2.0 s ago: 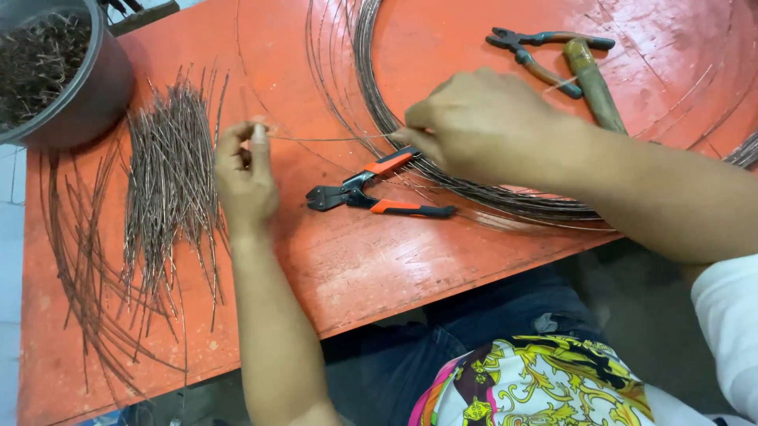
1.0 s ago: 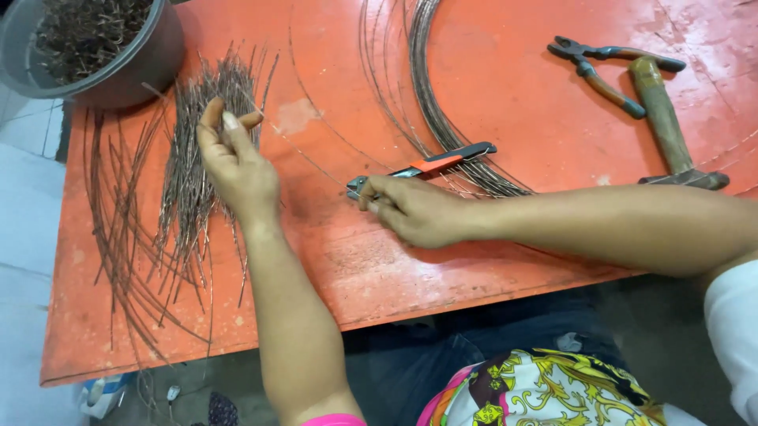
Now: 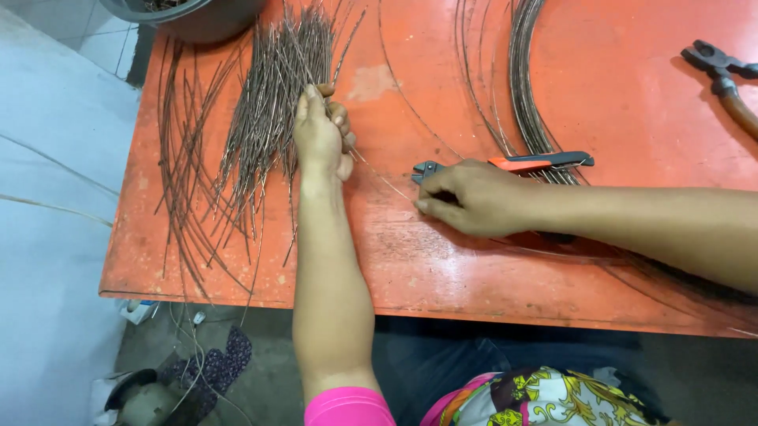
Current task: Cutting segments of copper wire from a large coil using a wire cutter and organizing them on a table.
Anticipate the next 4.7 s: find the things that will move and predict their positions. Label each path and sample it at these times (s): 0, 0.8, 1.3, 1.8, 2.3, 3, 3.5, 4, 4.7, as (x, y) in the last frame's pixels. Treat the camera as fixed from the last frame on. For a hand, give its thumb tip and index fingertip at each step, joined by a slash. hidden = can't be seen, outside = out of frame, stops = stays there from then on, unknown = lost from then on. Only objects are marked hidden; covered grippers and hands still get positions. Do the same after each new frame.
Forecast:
orange and black wire cutter: (495, 167) (495, 167) (477, 193) (472, 175) (410, 109) (413, 131) (400, 127) (416, 145) (401, 148)
short straight copper wire piece: (317, 95) (316, 125) (312, 125) (318, 124) (322, 127) (320, 126) (317, 126) (322, 129) (314, 128)
long curved copper wire strand: (486, 237) (486, 242) (471, 238) (472, 237) (475, 234) (470, 234) (473, 234) (479, 237) (478, 247)
left hand: (307, 89)/(329, 89) (291, 96)/(310, 82) (287, 95)/(309, 87) (296, 92)/(318, 86) (296, 91)/(317, 85) (296, 93)/(317, 85) (293, 95)/(314, 88) (297, 93)/(318, 86) (290, 95)/(313, 89)
right hand: (421, 204)/(428, 215) (428, 222)/(443, 226) (462, 189)/(467, 162) (468, 178)/(478, 153) (409, 117)/(423, 131) (436, 143)/(447, 127) (425, 124)/(390, 130) (452, 123)/(433, 133) (430, 145)/(442, 146)

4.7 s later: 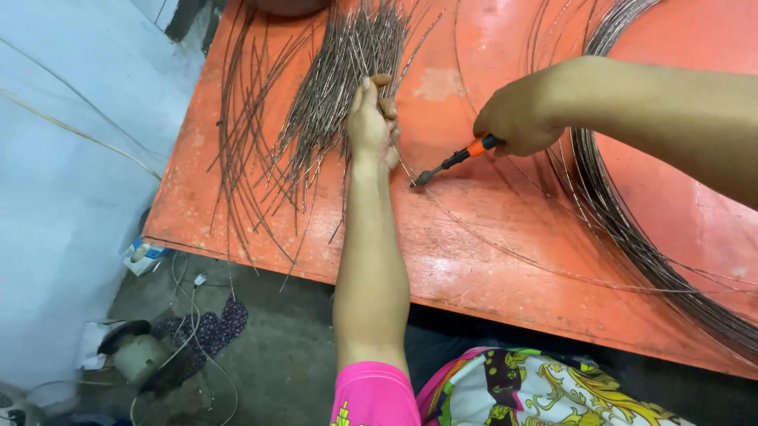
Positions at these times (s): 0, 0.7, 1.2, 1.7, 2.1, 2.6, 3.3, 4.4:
orange and black wire cutter: (471, 150) (495, 136) (498, 119) (474, 88) (473, 93) (492, 98) (510, 146) (486, 116)
short straight copper wire piece: (381, 116) (394, 82) (382, 137) (439, 179) (437, 181) (431, 180) (375, 127) (373, 154)
long curved copper wire strand: (515, 254) (530, 256) (532, 251) (522, 240) (521, 253) (521, 273) (520, 235) (527, 219)
left hand: (367, 81)/(390, 78) (383, 34)/(406, 31) (361, 87)/(374, 77) (426, 140)/(442, 132) (428, 143)/(444, 135) (422, 143)/(440, 137) (362, 85)/(371, 74) (354, 114)/(365, 104)
right hand: (497, 152)/(504, 155) (528, 162)/(511, 137) (514, 151)/(509, 132) (495, 110)/(496, 105) (481, 122)/(502, 108) (494, 135)/(525, 114) (528, 163)/(527, 158) (510, 135)/(520, 119)

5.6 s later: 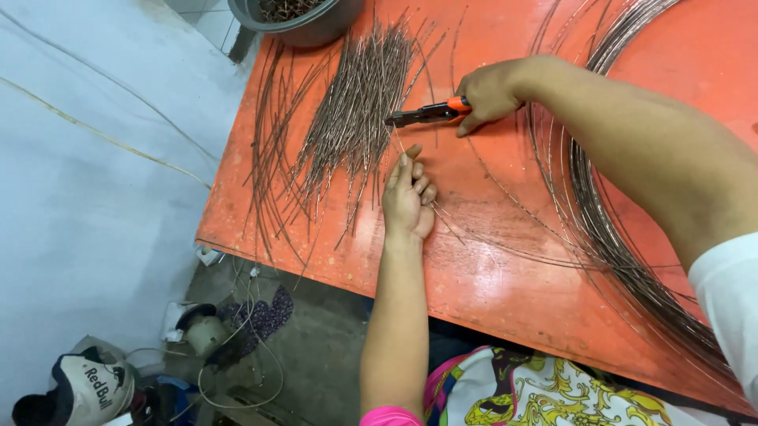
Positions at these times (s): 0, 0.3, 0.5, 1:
orange and black wire cutter: (448, 110) (453, 107) (460, 99) (463, 94)
short straight copper wire piece: (420, 189) (419, 185) (388, 161) (364, 127)
long curved copper wire strand: (497, 246) (500, 251) (484, 234) (465, 199)
left hand: (406, 156)/(420, 147) (406, 151)/(420, 141) (369, 139)/(380, 128) (351, 104)/(357, 91)
right hand: (459, 137)/(482, 116) (460, 139)/(488, 116) (461, 134)/(494, 123) (468, 123)/(492, 113)

